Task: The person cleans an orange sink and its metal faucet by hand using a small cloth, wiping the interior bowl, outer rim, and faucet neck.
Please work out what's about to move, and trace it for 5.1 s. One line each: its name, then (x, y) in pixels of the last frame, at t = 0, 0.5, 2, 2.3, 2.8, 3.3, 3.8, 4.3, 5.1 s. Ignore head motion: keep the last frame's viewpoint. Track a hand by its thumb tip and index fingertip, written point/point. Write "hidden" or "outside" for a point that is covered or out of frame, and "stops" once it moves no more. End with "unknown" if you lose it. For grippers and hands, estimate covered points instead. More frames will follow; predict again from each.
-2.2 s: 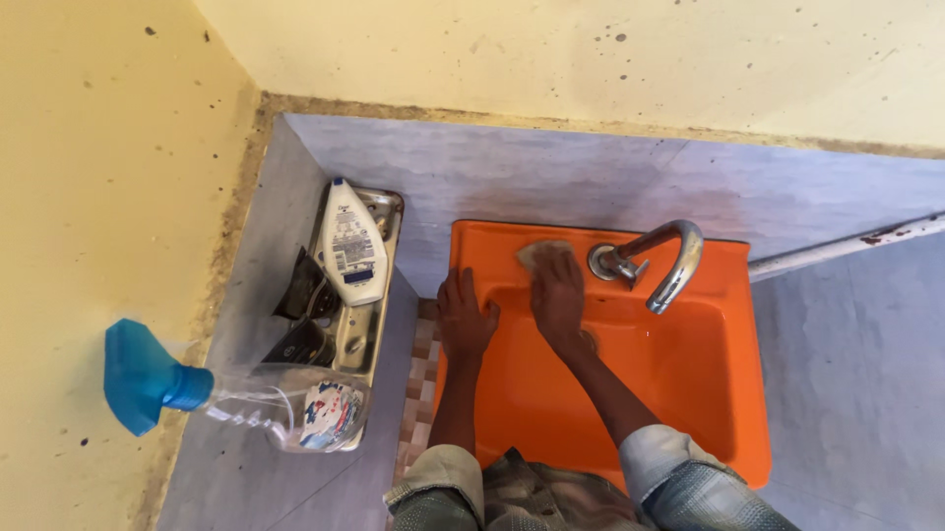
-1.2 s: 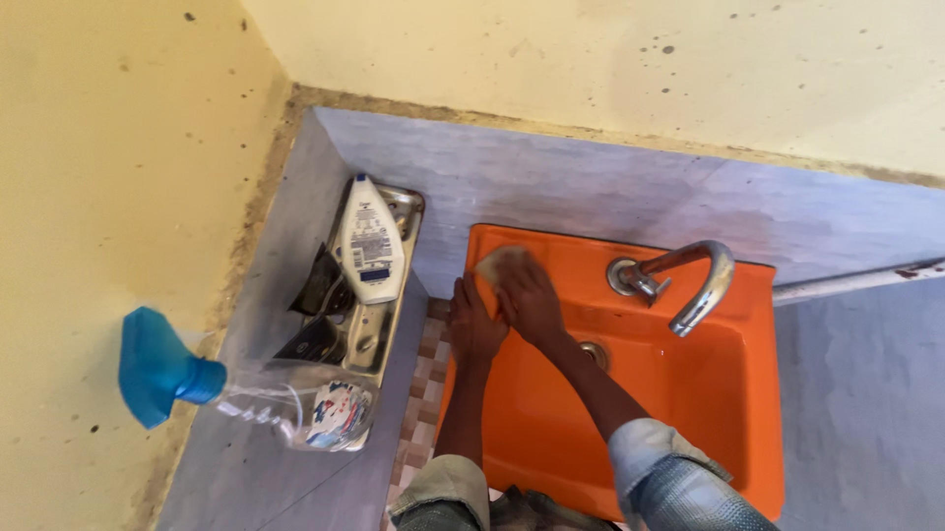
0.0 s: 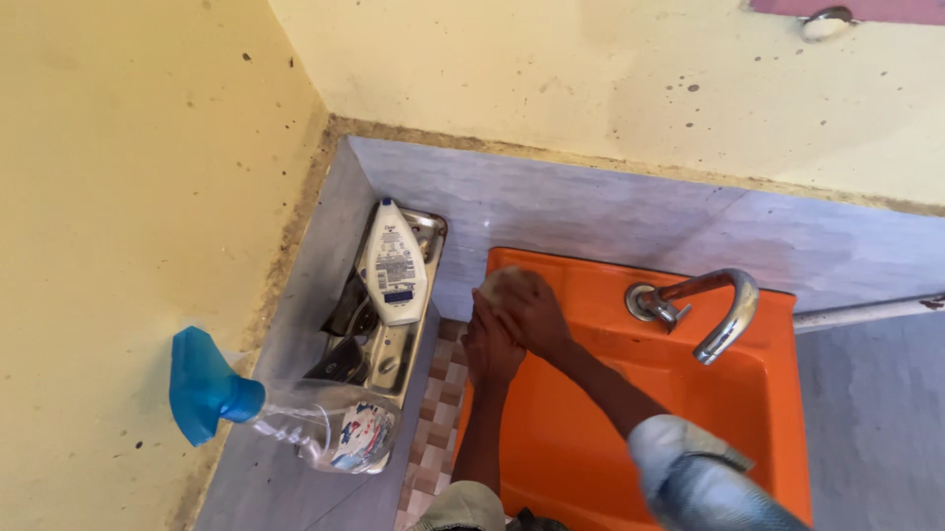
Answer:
small beige cloth: (503, 285) (496, 266) (539, 276) (604, 284) (501, 288) (568, 284) (573, 285) (502, 283) (512, 283)
right hand: (500, 312)/(497, 297) (505, 285)/(486, 269) (537, 297)/(538, 274) (596, 302)/(604, 283) (504, 310)/(503, 285) (564, 300)/(568, 277) (573, 309)/(576, 281) (502, 312)/(502, 280) (512, 308)/(513, 280)

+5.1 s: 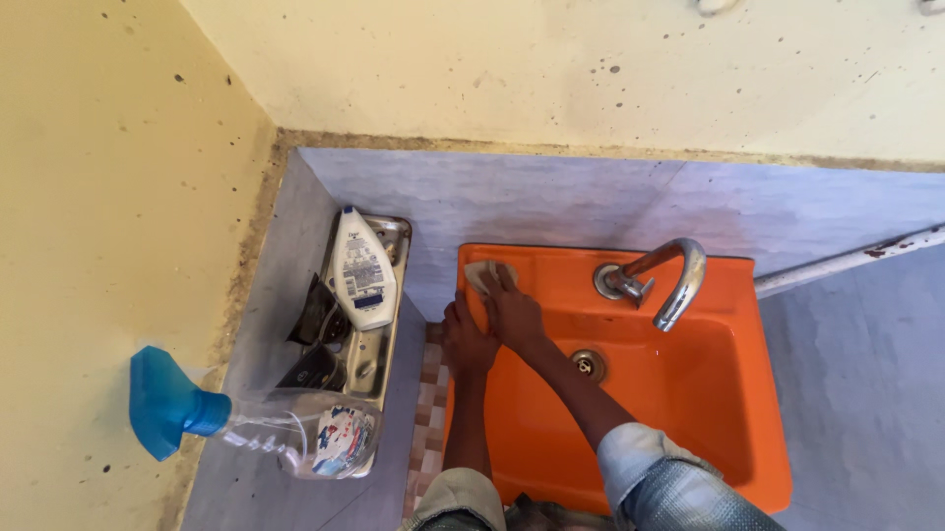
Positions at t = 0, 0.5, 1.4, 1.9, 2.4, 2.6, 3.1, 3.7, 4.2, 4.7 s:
small beige cloth: (486, 276) (580, 263) (593, 261) (582, 263) (519, 282) (570, 272) (512, 286) (482, 290) (533, 275) (553, 268)
right hand: (488, 301)/(487, 273) (564, 283)/(586, 258) (584, 285)/(607, 253) (580, 283)/(586, 267) (528, 299)/(525, 291) (575, 289)/(571, 272) (518, 303)/(516, 284) (489, 306)/(480, 285) (535, 295)/(529, 273) (557, 286)/(552, 266)

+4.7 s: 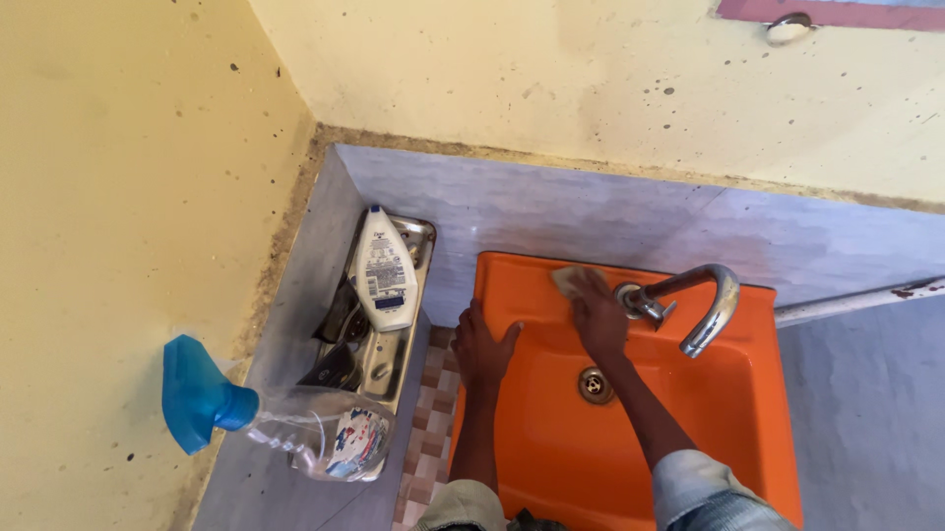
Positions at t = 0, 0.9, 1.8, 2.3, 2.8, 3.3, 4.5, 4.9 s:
small beige cloth: (574, 280) (586, 282) (529, 282) (568, 283) (576, 282) (505, 292) (588, 272) (593, 274)
left hand: (520, 326)/(472, 300) (514, 340)/(466, 316) (512, 341)/(463, 318) (511, 336)/(463, 315) (512, 338)/(465, 316) (512, 339)/(465, 308) (579, 298)/(586, 285) (581, 300)/(590, 285)
right hand: (576, 299)/(573, 278) (578, 297)/(587, 279) (514, 298)/(522, 281) (554, 294)/(570, 276) (579, 309)/(579, 281) (514, 313)/(507, 302) (602, 303)/(592, 282) (605, 308)/(594, 287)

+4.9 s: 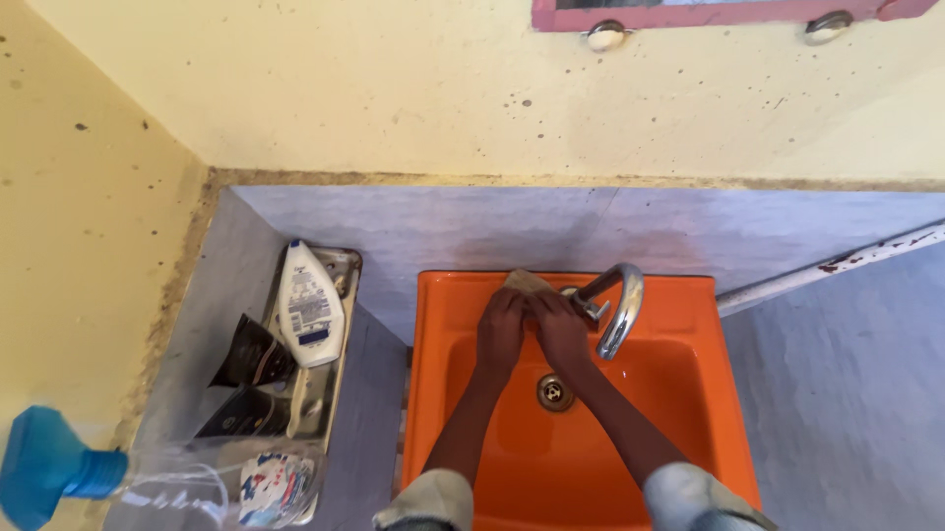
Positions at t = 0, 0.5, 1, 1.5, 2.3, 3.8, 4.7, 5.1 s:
small beige cloth: (526, 285) (518, 305) (514, 291) (493, 282) (461, 285) (426, 286) (463, 279) (484, 303)
left hand: (517, 313)/(523, 297) (509, 336)/(515, 321) (506, 321)/(511, 306) (486, 300)/(487, 287) (453, 311)/(457, 302) (423, 299)/(417, 280) (454, 299)/(455, 280) (471, 335)/(472, 318)
right hand: (543, 317)/(530, 298) (537, 338)/(521, 321) (531, 323)/(517, 305) (508, 305)/(495, 288) (481, 310)/(466, 297) (432, 302)/(421, 281) (476, 301)/(462, 279) (496, 333)/(485, 311)

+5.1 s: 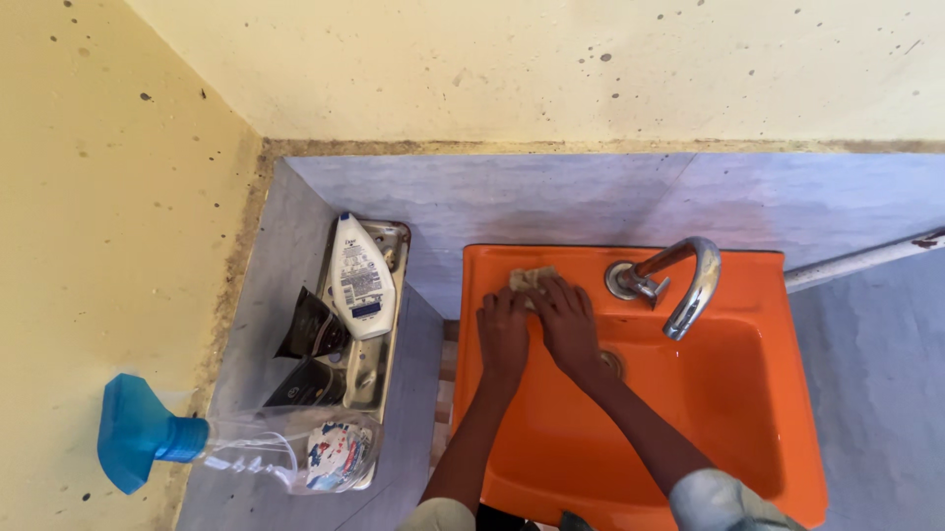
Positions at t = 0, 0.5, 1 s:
small beige cloth: (530, 282) (566, 258) (571, 280)
left hand: (516, 314)/(518, 297) (551, 288)/(550, 263) (560, 324)/(560, 288)
right hand: (543, 313)/(532, 290) (563, 295)/(572, 264) (569, 343)/(573, 288)

